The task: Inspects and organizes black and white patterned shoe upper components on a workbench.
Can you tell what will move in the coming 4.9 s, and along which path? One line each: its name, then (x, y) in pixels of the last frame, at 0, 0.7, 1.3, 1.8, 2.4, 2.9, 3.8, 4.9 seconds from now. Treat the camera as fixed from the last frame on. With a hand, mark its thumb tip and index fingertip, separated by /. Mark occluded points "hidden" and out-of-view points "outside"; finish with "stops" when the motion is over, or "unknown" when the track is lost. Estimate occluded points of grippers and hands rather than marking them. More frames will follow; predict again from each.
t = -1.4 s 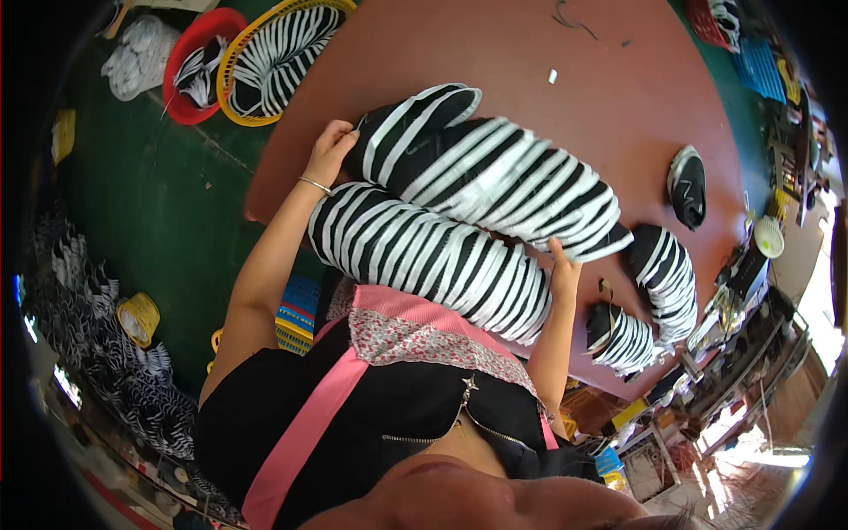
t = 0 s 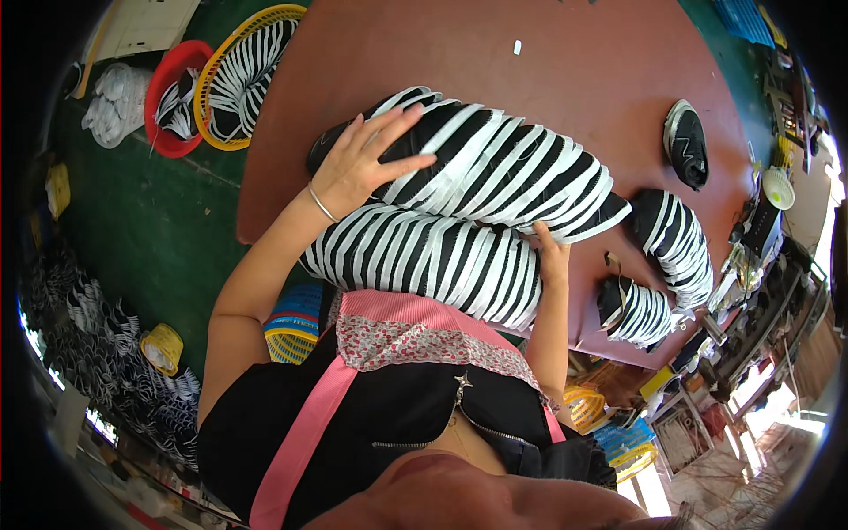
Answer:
long stack of black shoe uppers with white trim: (466, 162) (471, 160) (473, 157) (476, 156) (488, 157) (490, 156) (492, 155) (500, 159)
left hand: (386, 155)/(425, 150) (402, 149)/(437, 144) (430, 147)/(435, 127) (465, 158)/(459, 138) (500, 177)/(488, 146) (492, 150)/(537, 159) (512, 169)/(529, 153) (540, 193)/(573, 204)
right hand: (535, 224)/(540, 216) (533, 221)/(536, 213) (527, 221)/(535, 209) (523, 220)/(529, 210) (519, 217)/(526, 204) (509, 220)/(516, 207) stops

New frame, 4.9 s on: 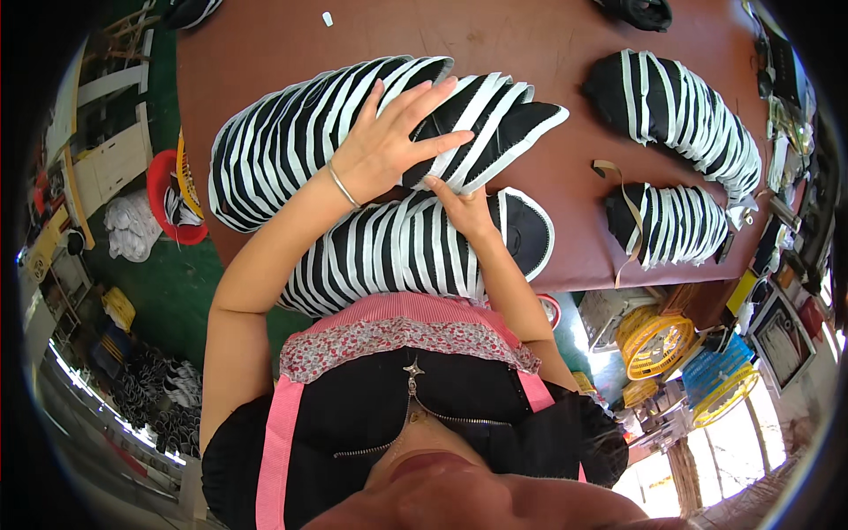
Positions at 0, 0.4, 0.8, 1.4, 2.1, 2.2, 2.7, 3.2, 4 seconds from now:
long stack of black shoe uppers with white trim: (371, 132) (371, 129) (375, 125) (377, 126) (371, 127) (373, 125) (365, 92) (364, 108) (336, 104)
left hand: (420, 144)/(466, 133) (420, 135)/(419, 116) (439, 130)/(486, 115) (442, 132)/(471, 125) (458, 136)/(500, 102) (422, 130)/(448, 82) (227, 137)/(233, 135) (236, 133)/(242, 133) (252, 168)/(226, 154)
right hand: (429, 182)/(434, 159) (432, 180)/(434, 162) (428, 185)/(433, 157) (446, 185)/(441, 162) (430, 190)/(432, 165) (422, 192)/(433, 156) (436, 115)/(441, 109) (400, 137)/(413, 133) (570, 124)/(571, 115)

